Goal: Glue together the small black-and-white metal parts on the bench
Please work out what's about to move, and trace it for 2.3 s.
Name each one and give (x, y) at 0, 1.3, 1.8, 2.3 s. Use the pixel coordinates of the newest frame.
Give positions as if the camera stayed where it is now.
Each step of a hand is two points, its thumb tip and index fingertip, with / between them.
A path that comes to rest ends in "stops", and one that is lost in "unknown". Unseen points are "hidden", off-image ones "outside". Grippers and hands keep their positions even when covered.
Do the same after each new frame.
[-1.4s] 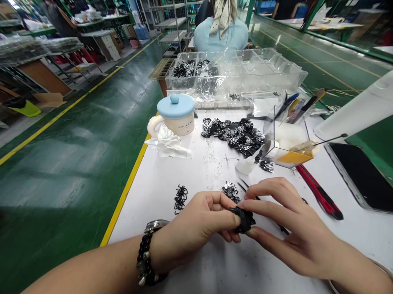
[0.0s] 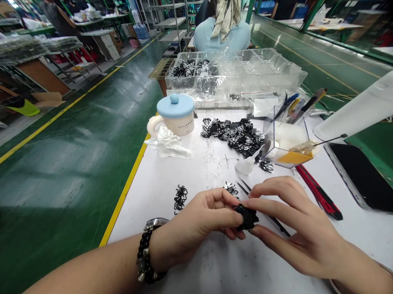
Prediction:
left hand: (249, 219)/(240, 209) (244, 213)/(248, 222) (234, 180)/(230, 178) (225, 128)/(224, 122)

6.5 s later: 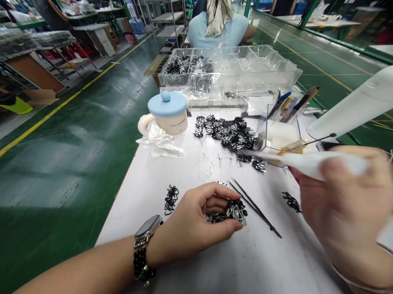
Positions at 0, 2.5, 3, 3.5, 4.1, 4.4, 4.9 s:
black-and-white metal ornament: (236, 212) hidden hidden (232, 220) (239, 223) (239, 220) (237, 219)
small metal clip: hidden hidden hidden (259, 202) (257, 208) (249, 211) (242, 210)

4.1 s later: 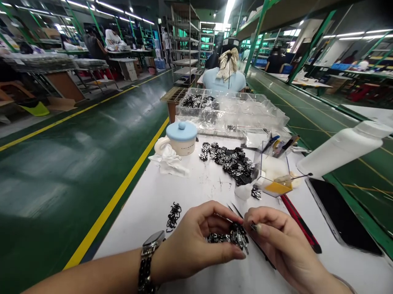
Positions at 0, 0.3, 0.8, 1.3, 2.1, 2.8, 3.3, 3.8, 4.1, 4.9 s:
black-and-white metal ornament: (239, 237) (239, 234) (237, 234) (238, 233) (232, 229) (236, 238) (238, 238) (237, 237) (238, 238) (241, 242)
small metal clip: (254, 226) (247, 228) (242, 228) (243, 228) (249, 227) (255, 231) (260, 234) (244, 237) hidden hidden
left hand: (246, 263)/(240, 225) (245, 259)/(239, 222) (243, 257)/(239, 223) (245, 256)/(239, 222) (235, 239)/(232, 217) (238, 259)/(236, 223) (242, 263)/(240, 226) (241, 258)/(240, 227) (243, 257)/(241, 229) (239, 260)/(246, 232)
right hand: (253, 227)/(249, 222) (248, 230)/(243, 225) (242, 231)/(238, 228) (244, 231)/(240, 227) (250, 229)/(248, 224) (251, 235)/(241, 229) (259, 236)/(258, 231) (246, 239)/(243, 239) (250, 235)/(250, 243) (255, 245)/(252, 252)

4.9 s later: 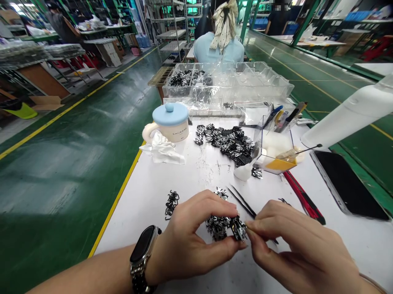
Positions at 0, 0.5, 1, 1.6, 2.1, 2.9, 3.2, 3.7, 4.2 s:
black-and-white metal ornament: (238, 229) (237, 228) (240, 230) (241, 229) (239, 227) (236, 223) (231, 213) (229, 206) (230, 205)
left hand: (237, 246)/(242, 219) (237, 242)/(245, 218) (242, 247)/(244, 217) (245, 253)/(246, 215) (247, 250)/(238, 215) (242, 243)/(235, 213) (240, 231)/(234, 203) (235, 222)/(237, 192) (222, 219)/(235, 201)
right hand: (254, 231)/(250, 240) (253, 231)/(247, 235) (256, 233)/(251, 242) (244, 225)/(248, 232) (244, 224)/(244, 220) (239, 226)/(241, 224) (255, 230)/(243, 225) (254, 233)/(234, 218) (248, 249)/(231, 221)

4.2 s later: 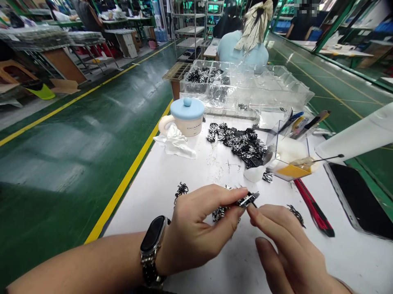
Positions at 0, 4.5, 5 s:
black-and-white metal ornament: (247, 199) (236, 209) (238, 209)
left hand: (239, 212)/(257, 195) (229, 220)/(244, 184) (229, 219)/(243, 184)

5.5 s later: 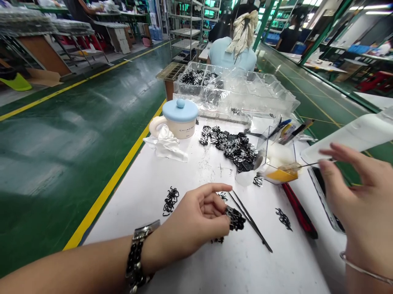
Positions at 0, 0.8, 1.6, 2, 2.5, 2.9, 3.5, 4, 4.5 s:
black-and-white metal ornament: (235, 218) (238, 224) (240, 224) (239, 224) (237, 222) (238, 219) (240, 226) (179, 144) (179, 150)
left hand: (231, 224)/(233, 193) (236, 230)/(238, 203) (239, 227)/(239, 208) (244, 221)/(241, 207) (243, 218)/(236, 202) (240, 212)/(241, 205) (232, 222)/(230, 198) (170, 140)/(176, 139) (173, 145)/(180, 144)

